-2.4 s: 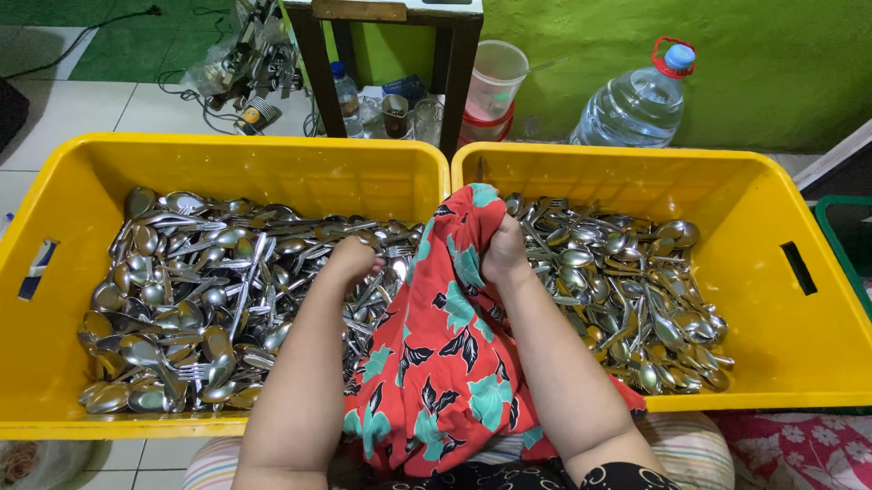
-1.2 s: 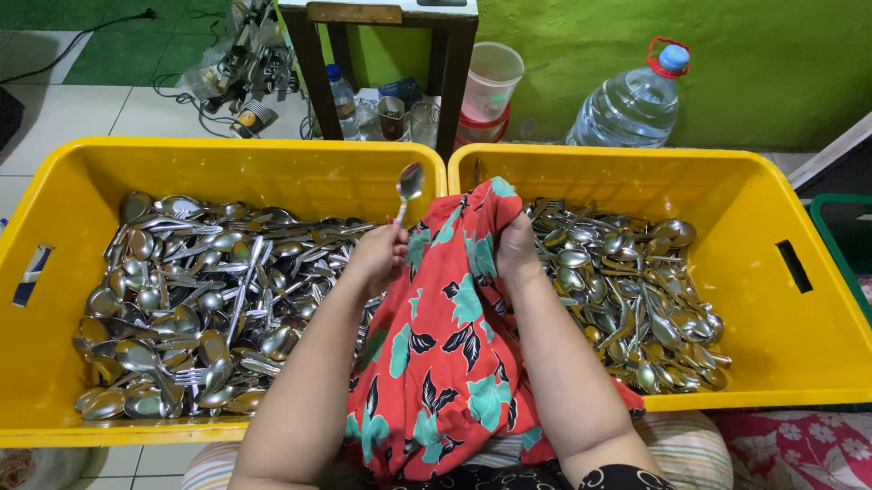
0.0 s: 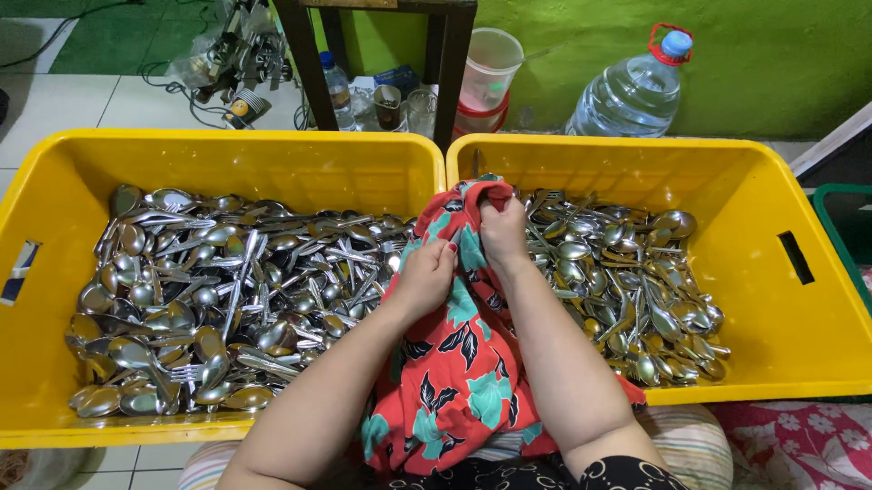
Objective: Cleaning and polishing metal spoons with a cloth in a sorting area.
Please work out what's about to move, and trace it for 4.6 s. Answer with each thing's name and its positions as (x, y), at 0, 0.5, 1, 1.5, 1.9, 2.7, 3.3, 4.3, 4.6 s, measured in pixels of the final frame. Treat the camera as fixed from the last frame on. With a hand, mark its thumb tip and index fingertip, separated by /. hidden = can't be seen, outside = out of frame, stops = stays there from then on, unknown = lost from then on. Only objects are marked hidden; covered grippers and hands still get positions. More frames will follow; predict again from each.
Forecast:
left hand: (451, 247)/(453, 269) (458, 252)/(456, 272) (451, 251)/(454, 270) (457, 251)/(455, 270) (456, 253)/(453, 272) (456, 254)/(455, 274) (456, 256)/(459, 276) (448, 248)/(447, 265) (433, 240)/(441, 253)
right hand: (480, 194)/(476, 195) (482, 205)/(481, 194) (472, 214)/(476, 194) (479, 198)/(483, 191) (474, 209)/(479, 200) (492, 200)/(487, 195) (479, 207)/(476, 189) (473, 212)/(470, 198) (452, 231)/(450, 212)

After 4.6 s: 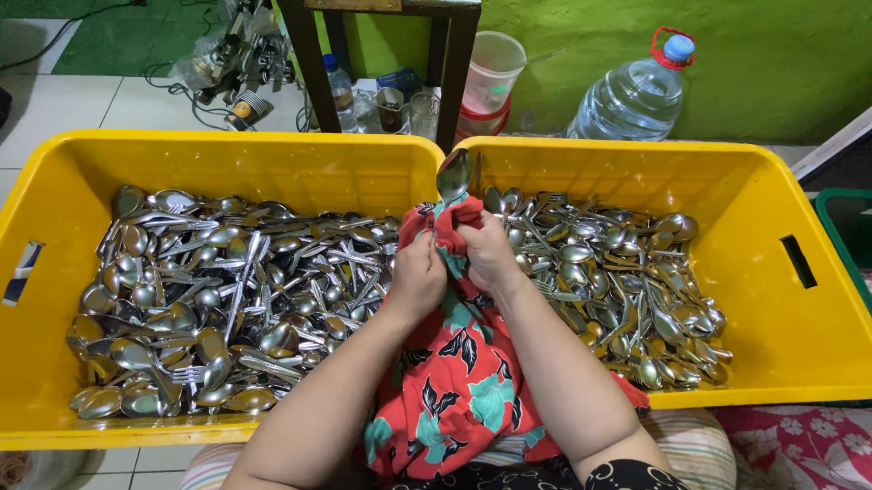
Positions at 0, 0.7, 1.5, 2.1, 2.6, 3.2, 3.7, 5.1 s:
red floral cloth: (454, 347) (452, 346) (453, 347) (456, 345) (448, 347) (448, 363) (446, 371) (439, 339)
metal spoon: (448, 193) (463, 196) (473, 187) (486, 188) (466, 192) (410, 231) (374, 225) hidden
left hand: (434, 241)/(442, 253) (443, 247)/(447, 259) (444, 246)/(441, 260) (454, 248)/(456, 248) (435, 236)/(436, 226) (406, 216)/(411, 228) (362, 202)/(368, 216) (346, 310)/(328, 292)
right hand: (453, 231)/(452, 213) (468, 219)/(464, 206) (461, 221)/(459, 208) (481, 215)/(479, 205) (468, 226)/(464, 217) (426, 257)/(415, 254) (411, 277)/(402, 274) (448, 233)/(440, 225)

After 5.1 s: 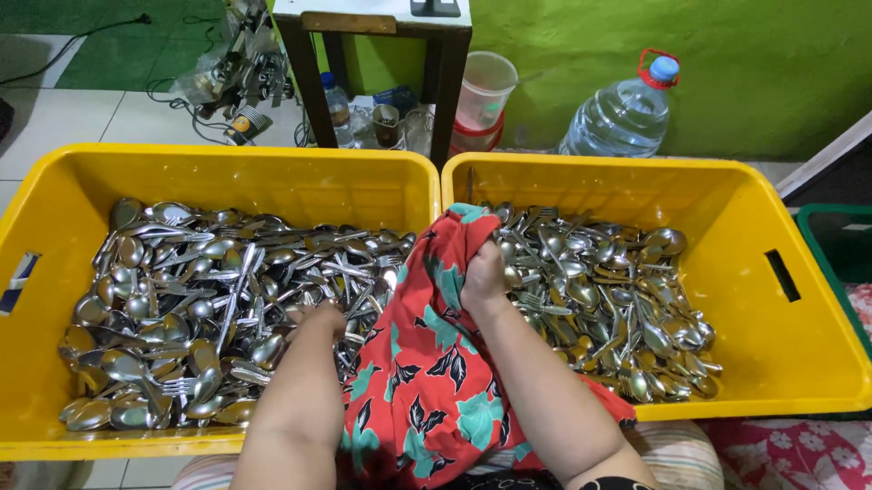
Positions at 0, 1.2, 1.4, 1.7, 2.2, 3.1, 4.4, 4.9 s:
metal spoon: hidden hidden hidden (377, 217) hidden hidden hidden (463, 209)
left hand: (343, 324)/(325, 306) (388, 258)/(394, 257) (379, 247)/(388, 245) (354, 222)/(368, 210) (432, 269)/(440, 270) (465, 273)/(461, 284) (463, 276)/(464, 288) (450, 265)/(452, 273)
right hand: (443, 249)/(435, 241) (438, 246)/(446, 236) (441, 244)/(452, 232) (446, 245)/(461, 223) (485, 220)/(477, 213) (495, 213)/(496, 201) (508, 214)/(500, 211) (474, 231)/(472, 218)

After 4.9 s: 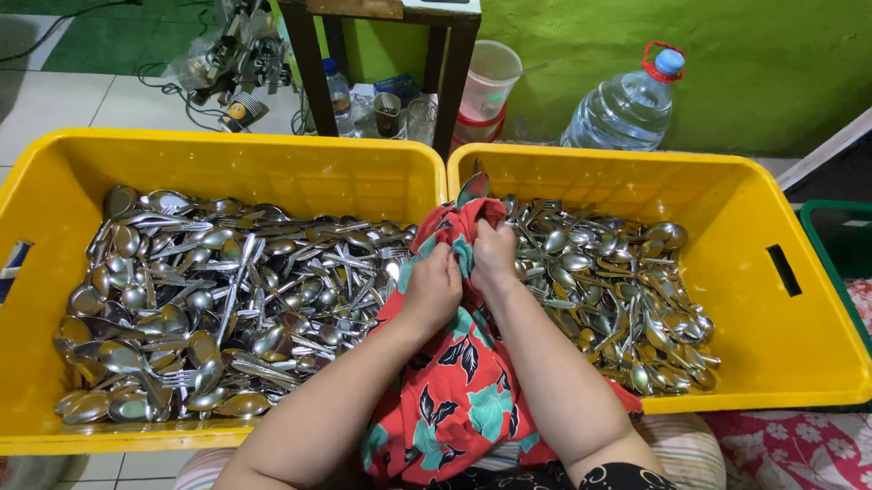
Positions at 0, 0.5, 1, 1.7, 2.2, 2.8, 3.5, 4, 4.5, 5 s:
metal spoon: (466, 201) (471, 239) (463, 199) (474, 195) (482, 192) (508, 192) (515, 182) (479, 187) (484, 187) (424, 220)
left hand: (453, 258)/(454, 266) (446, 274)/(441, 284) (449, 252)/(448, 263) (465, 269)/(459, 280) (456, 255)/(455, 267) (462, 260)/(458, 276) (472, 292)/(476, 262) (457, 257)/(446, 272) (446, 248)/(435, 270) (425, 232)/(427, 233)
right hand: (476, 223)/(474, 211) (502, 211)/(495, 205) (473, 225)/(469, 212) (501, 196)/(503, 198) (479, 212)/(476, 203) (498, 206)/(499, 197) (495, 209)/(501, 201) (476, 218)/(484, 222) (474, 217)/(476, 217) (438, 259)/(426, 259)

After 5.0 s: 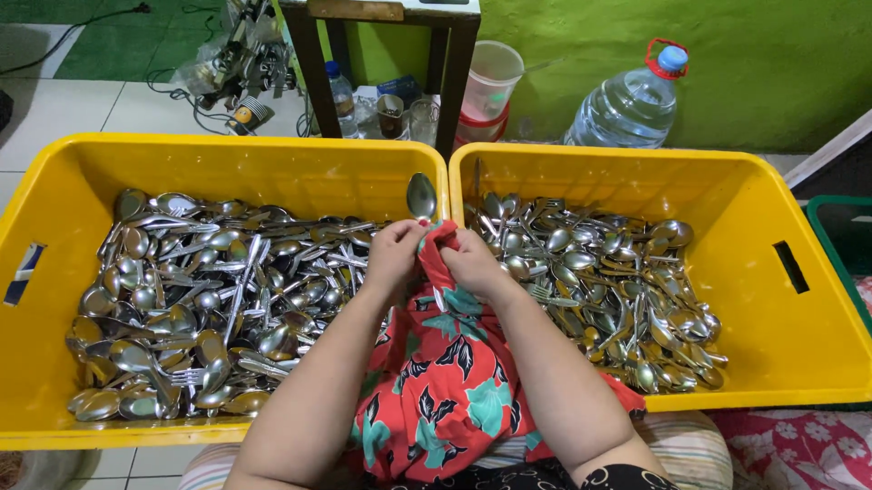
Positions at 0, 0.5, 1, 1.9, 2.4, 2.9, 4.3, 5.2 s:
red floral cloth: (447, 365) (445, 369) (443, 371) (436, 353) (438, 343) (440, 337) (443, 329) (462, 331)
metal spoon: (425, 218) (384, 224) (343, 225) hidden hidden hidden hidden hidden
metal spoon: hidden hidden hidden hidden hidden hidden (363, 259) (388, 296)
left hand: (426, 230)/(428, 231) (382, 220)/(387, 221) (327, 210)/(336, 213) (382, 256)/(367, 258) (366, 324)/(348, 304) (355, 323)/(352, 320) (363, 203)/(366, 206) (437, 269)/(446, 246)
right hand: (439, 256)/(427, 256) (406, 277)/(406, 280) (421, 281)/(419, 289) (464, 224)/(459, 217) (481, 205)/(456, 198) (503, 209)/(483, 201) (481, 232)/(463, 200) (560, 188)/(559, 200)

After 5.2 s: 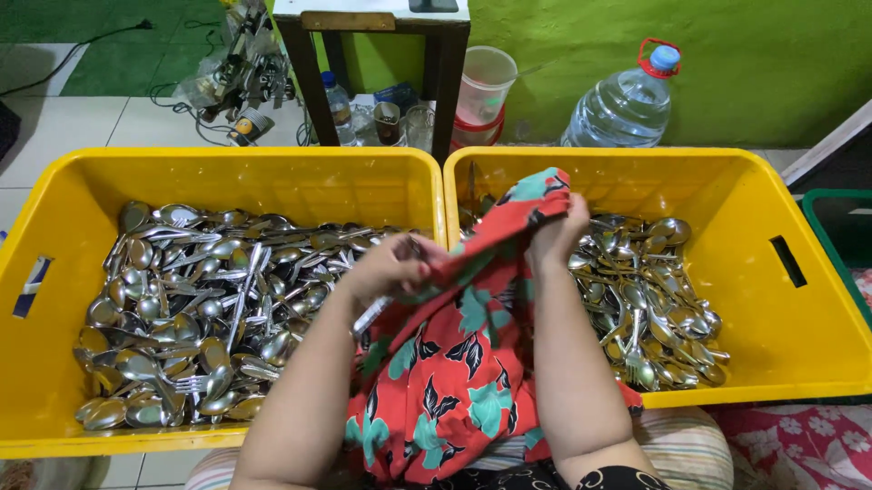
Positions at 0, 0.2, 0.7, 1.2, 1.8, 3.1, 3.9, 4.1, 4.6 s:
metal spoon: (381, 299) (416, 304) (369, 269) (406, 266) (406, 284) (413, 250) hidden hidden hidden
left hand: (429, 272)/(438, 250) (463, 301)/(476, 276) (393, 242)/(406, 220) (417, 233)/(421, 226) (445, 262)/(440, 232) (417, 235)/(404, 218) (441, 252)/(440, 266) (429, 245)/(431, 257) (432, 246)/(433, 257)
right hand: (551, 190)/(550, 202) (521, 191)/(533, 194) (457, 222)/(476, 217) (517, 214)/(530, 194) (513, 200)/(534, 192) (447, 241)/(454, 199) (468, 212)/(467, 216) (460, 217)/(452, 221) (458, 210)/(454, 218)

